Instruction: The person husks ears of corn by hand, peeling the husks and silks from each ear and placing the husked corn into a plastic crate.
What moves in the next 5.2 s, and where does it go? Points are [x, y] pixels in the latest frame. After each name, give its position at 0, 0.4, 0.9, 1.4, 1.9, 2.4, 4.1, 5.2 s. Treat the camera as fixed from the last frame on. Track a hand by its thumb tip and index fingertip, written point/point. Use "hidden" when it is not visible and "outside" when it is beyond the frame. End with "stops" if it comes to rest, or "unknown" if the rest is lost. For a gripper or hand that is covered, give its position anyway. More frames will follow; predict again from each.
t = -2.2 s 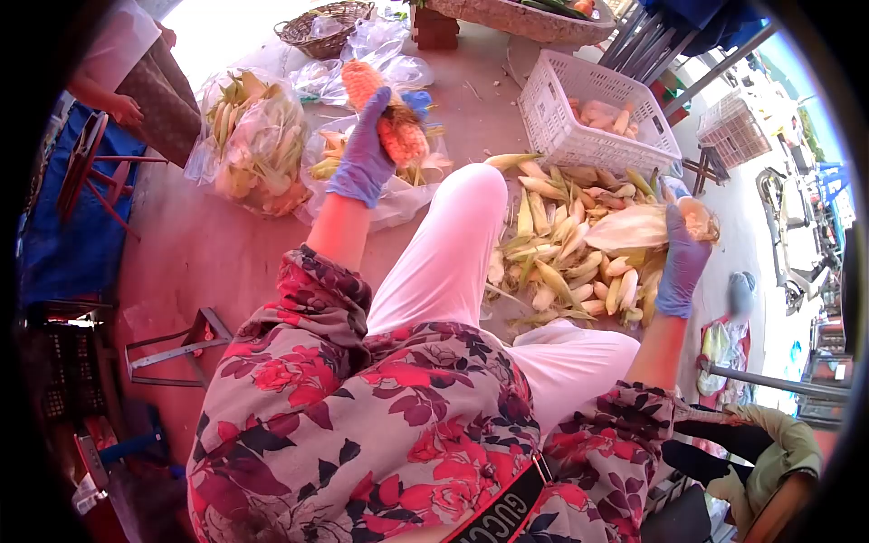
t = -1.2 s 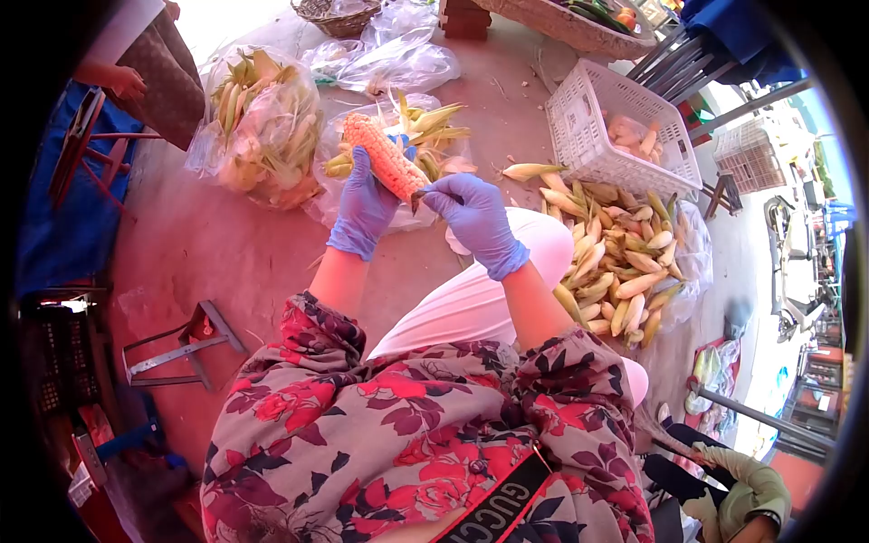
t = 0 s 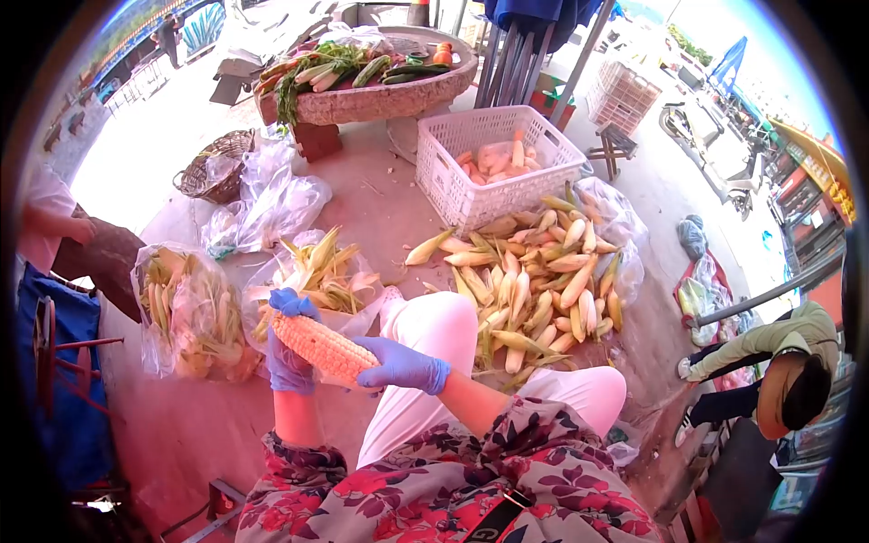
husked ear of corn: [323, 348] [499, 243] [510, 163] hidden hidden hidden hidden hidden
ear of corn with pale kernels: hidden hidden hidden [516, 338] [531, 296] [526, 339] [572, 343] [498, 307]
left hand: [273, 295]/[269, 304] [337, 257]/[337, 258] [453, 254]/[446, 243] [471, 242]/[466, 231] [524, 291]/[529, 263] [524, 347]/[517, 326] [519, 401]/[523, 400] [473, 267]/[500, 277]
right hand: [362, 384]/[336, 353] [502, 264]/[489, 261] [515, 164]/[514, 171] [508, 314]/[513, 324] [543, 287]/[546, 287] [543, 336]/[540, 332] [593, 300]/[588, 294] [593, 340]/[575, 340]

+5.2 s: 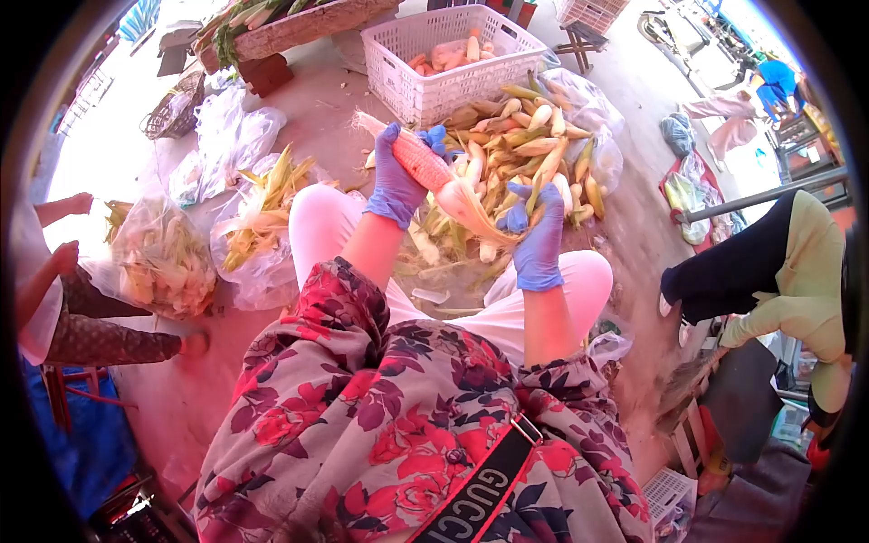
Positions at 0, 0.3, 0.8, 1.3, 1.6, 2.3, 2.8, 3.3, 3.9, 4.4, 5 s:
ear of corn with pale kernels: [418, 160] [442, 172] [433, 182] [450, 192] [204, 244] [417, 154] hidden hidden hidden hidden hidden
bunch of yellow-green corn husks: [492, 224] [456, 269] [491, 257] [457, 250] [253, 115] hidden hidden hidden hidden hidden hidden
ear of corn with pinkish kernels: hidden hidden hidden hidden hidden hidden hidden hidden [449, 244] [443, 185] [482, 160]
left hand: [386, 125]/[422, 133] [422, 137]/[453, 142] [454, 198]/[443, 183] [437, 213]/[423, 177] [211, 236]/[196, 228] [360, 103]/[378, 103] [342, 94]/[355, 92] [375, 93]/[388, 95] [391, 92]/[407, 97] [397, 97]/[402, 100] [476, 174]/[472, 155]
right hand: [537, 187]/[517, 190] [437, 207]/[451, 172] [472, 217]/[481, 206] [476, 144]/[464, 153] [313, 42]/[293, 57] [416, 152]/[419, 169] [455, 64]/[455, 72] [429, 235]/[435, 242] [448, 225]/[452, 225] [437, 185]/[440, 181] [504, 138]/[497, 144]

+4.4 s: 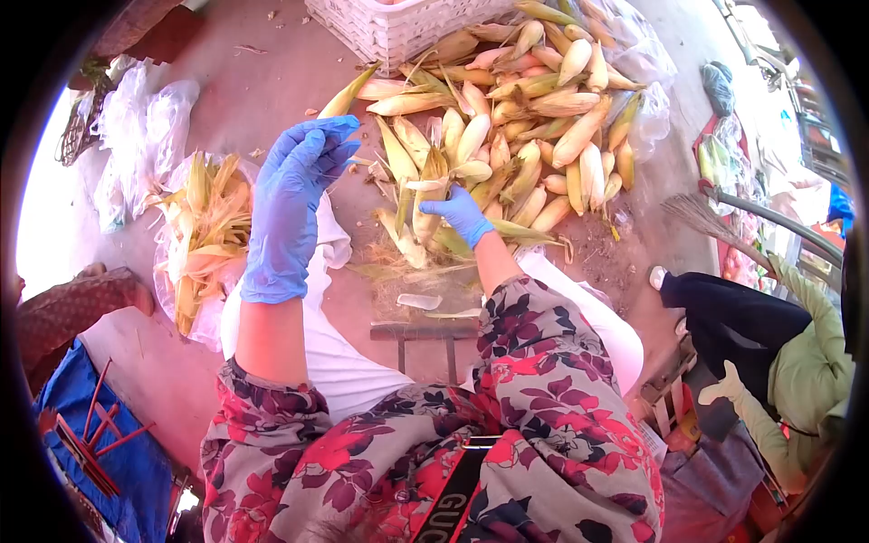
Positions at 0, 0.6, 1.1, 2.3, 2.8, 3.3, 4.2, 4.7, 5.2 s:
ear of corn with pinkish kernels: [430, 197] [515, 327] [486, 408] [516, 363] [495, 404] [419, 408] [436, 387] [399, 391] [149, 420]
bunch of thin corn husks: hidden hidden hidden hidden [466, 431] [465, 465] [438, 432] [477, 389] [512, 347]
left hand: [318, 133]/[335, 124] [500, 349]/[494, 290] [491, 368]/[490, 356] [489, 482]/[483, 484] [490, 434]/[508, 381] [351, 363]/[434, 286] [414, 395]/[450, 301] [400, 358]/[411, 329] [129, 436]/[129, 401]
right hand: [421, 205]/[426, 184] [571, 313]/[550, 306] [525, 420]/[528, 395] [644, 334]/[625, 328] [612, 383]/[595, 401] [568, 467]/[545, 427] [441, 431]/[481, 380] [410, 421]/[433, 403] [514, 324]/[527, 313]

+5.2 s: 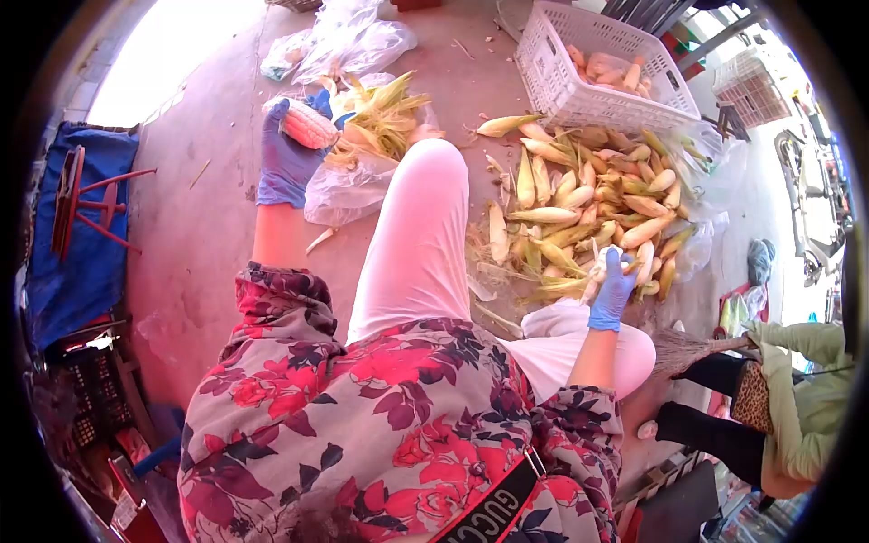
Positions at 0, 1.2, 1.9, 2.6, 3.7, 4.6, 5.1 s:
ear of corn with pinkish kernels: [306, 124] [592, 190] hidden hidden hidden hidden hidden
ear of corn in white husk: [645, 261] [645, 261] [645, 261] [645, 261] [645, 261] [647, 250] [587, 187]
left hand: [279, 107]/[308, 99] [588, 220]/[594, 154] [358, 127]/[339, 106] [568, 138]/[570, 120] [592, 158]/[595, 145] [615, 186]/[624, 174] [621, 195]/[628, 183]
right hand: [610, 249]/[615, 253] [622, 184]/[604, 168] [583, 260]/[579, 262] [520, 255]/[506, 269] [534, 223]/[535, 230] [629, 252]/[639, 264] [628, 259]/[640, 271]

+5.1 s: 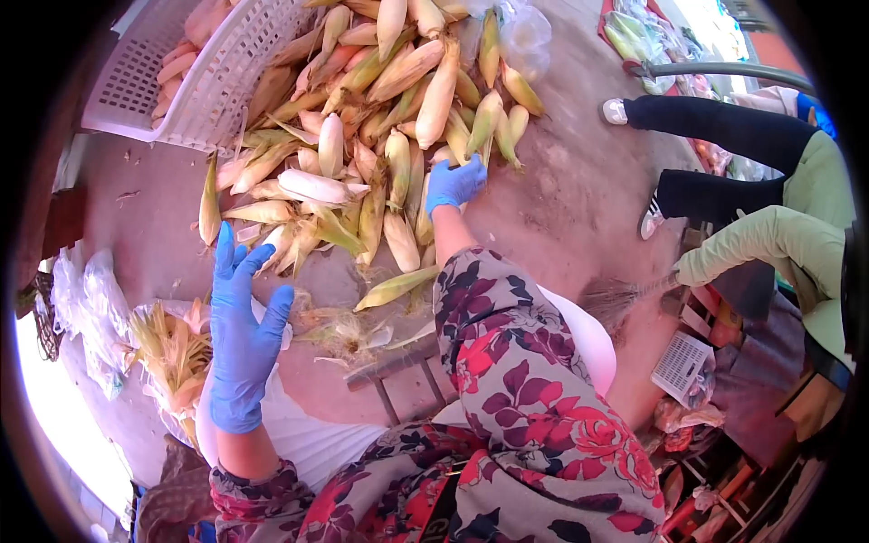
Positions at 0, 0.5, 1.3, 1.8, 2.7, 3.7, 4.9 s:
long ear of corn in yellow husk: [458, 141] [405, 185] [204, 342] [139, 293] [359, 136] [293, 215] [268, 400]
left hand: [281, 290]/[268, 249] [262, 292]/[240, 256] [95, 355]/[102, 325] [73, 297]/[81, 244] [217, 296]/[241, 319] [255, 290]/[317, 279] [251, 458]/[311, 378]
right hand: [449, 162]/[477, 156] [393, 182]/[383, 202] [254, 342]/[259, 289] [184, 332]/[186, 271] [457, 31]/[399, 34] [338, 46]/[330, 53] [524, 19]/[502, 7]

